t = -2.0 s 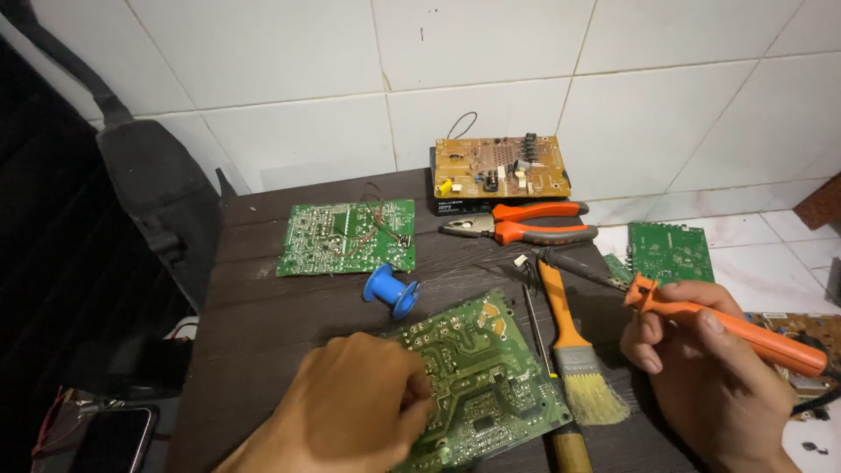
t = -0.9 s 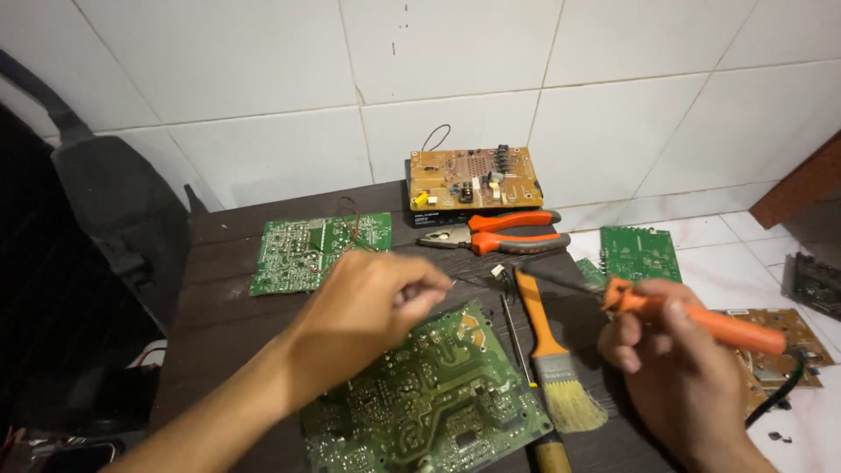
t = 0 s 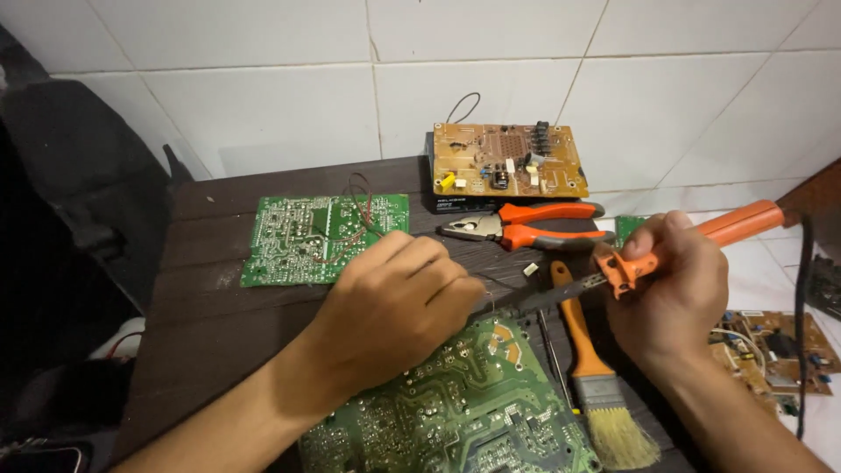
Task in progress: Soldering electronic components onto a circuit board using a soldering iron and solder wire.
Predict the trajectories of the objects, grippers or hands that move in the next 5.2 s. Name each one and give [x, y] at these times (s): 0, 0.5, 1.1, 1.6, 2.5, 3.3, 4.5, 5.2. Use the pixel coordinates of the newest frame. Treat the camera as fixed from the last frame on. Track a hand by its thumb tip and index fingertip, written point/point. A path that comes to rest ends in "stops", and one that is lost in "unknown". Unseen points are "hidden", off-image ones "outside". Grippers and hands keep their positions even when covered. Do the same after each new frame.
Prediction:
orange soldering iron: [650, 260] [643, 268] [644, 270] [643, 272] [639, 273] [639, 272] [637, 275] [643, 278]
left hand: [473, 269]/[458, 301] [483, 293]/[476, 307] [482, 308]/[488, 310] [488, 311]/[483, 309] [484, 311]/[482, 310] stops
right hand: [676, 220]/[641, 249] [674, 226]/[635, 255] [675, 232]/[636, 256] [672, 235]/[651, 257] [666, 239]/[640, 261] [667, 241]/[653, 261] [671, 242]/[642, 260] [674, 249]/[640, 265]

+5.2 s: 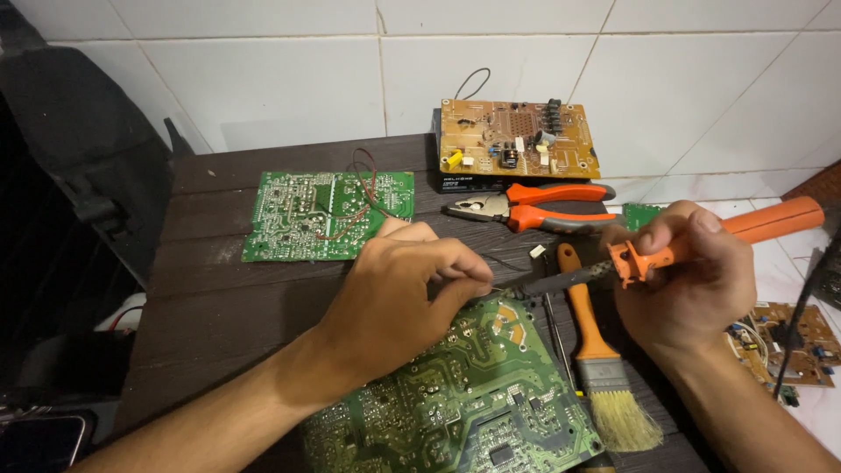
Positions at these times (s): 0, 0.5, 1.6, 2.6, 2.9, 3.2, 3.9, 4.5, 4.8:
orange soldering iron: [657, 256] [655, 256] [651, 255] [664, 243] [666, 243] [668, 240] [663, 243] [663, 244] [670, 255]
small component with thin wire lead: [498, 290] [498, 289] [497, 291] [497, 291] [496, 290] [484, 287] [474, 297] hidden hidden
left hand: [489, 285]/[490, 284] [487, 284]/[490, 284] [485, 285]/[490, 286] [487, 287]/[490, 287] [488, 292]/[490, 286] [473, 291]/[479, 283] [454, 299]/[466, 302] [455, 315]/[452, 315] [455, 319]/[453, 318]
right hand: [691, 227]/[654, 242] [682, 231]/[655, 243] [687, 220]/[652, 238] [719, 214]/[700, 246] [722, 213]/[697, 242] [729, 213]/[677, 231] [721, 213]/[679, 232] [725, 214]/[686, 240] [729, 226]/[677, 246]

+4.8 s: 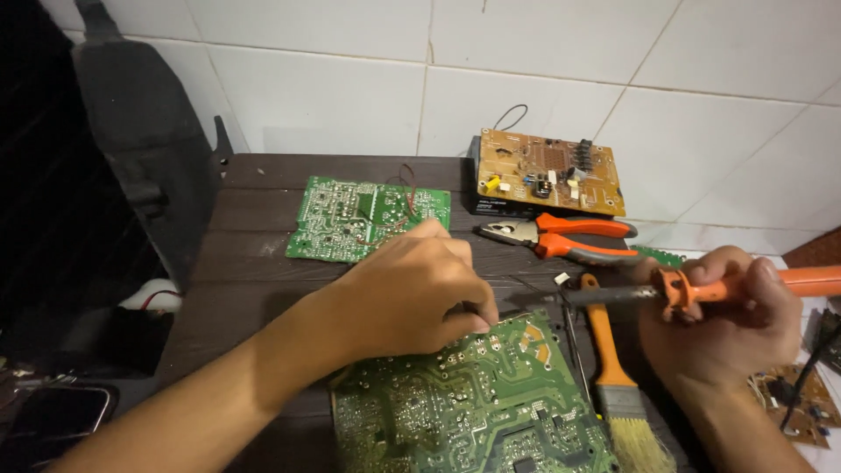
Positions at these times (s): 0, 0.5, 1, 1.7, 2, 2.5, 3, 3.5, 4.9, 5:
left hand: [485, 332]/[484, 330] [486, 327]/[484, 327] [495, 335]/[491, 331] [495, 332]/[491, 329] [497, 332]/[489, 330] [493, 329]/[492, 326] [492, 332]/[490, 332] [494, 327]/[491, 327] [495, 330]/[501, 330] [496, 328]/[502, 329]

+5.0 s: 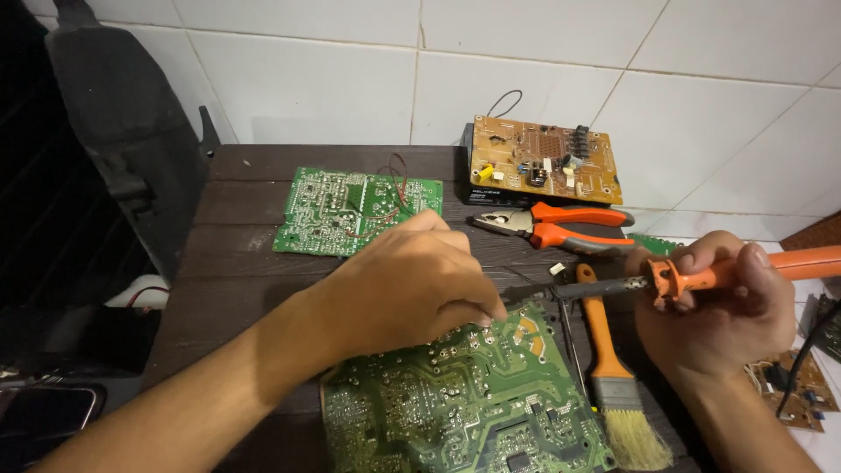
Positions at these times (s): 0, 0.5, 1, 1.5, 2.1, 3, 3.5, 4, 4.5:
orange soldering iron: [683, 280] [687, 279] [694, 283] [691, 288] [672, 301] [664, 302] stops
left hand: [491, 322]/[496, 323] [485, 282]/[499, 287] [441, 348]/[432, 262] [445, 294]/[446, 294] [434, 319]/[427, 314] [433, 318]/[430, 312] [433, 319]/[428, 310] [435, 321]/[430, 313] [428, 315]/[432, 309]
right hand: [749, 253]/[687, 273] [751, 255]/[697, 271] [764, 252]/[700, 274] [762, 256]/[695, 279] [736, 272]/[669, 295] [712, 286]/[656, 293] [715, 281]/[651, 297] [714, 287]/[653, 297] [711, 287]/[653, 294]

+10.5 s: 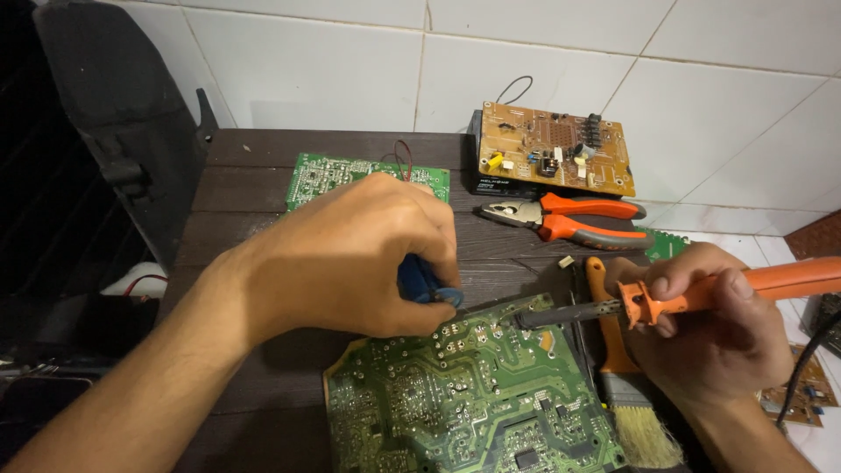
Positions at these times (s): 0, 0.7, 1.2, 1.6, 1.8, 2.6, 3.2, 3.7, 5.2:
left hand: [452, 314]/[448, 304] [448, 312]/[446, 303] [451, 313]/[447, 303] [450, 312]/[445, 303] [453, 313]/[446, 300] [453, 307]/[443, 295] [458, 320]/[451, 308] [439, 294]/[430, 289] [487, 323]/[496, 330]
right hand: [730, 285]/[667, 297] [736, 295]/[668, 303] [720, 309]/[670, 318] [726, 316]/[682, 318] [717, 317]/[674, 318] stops

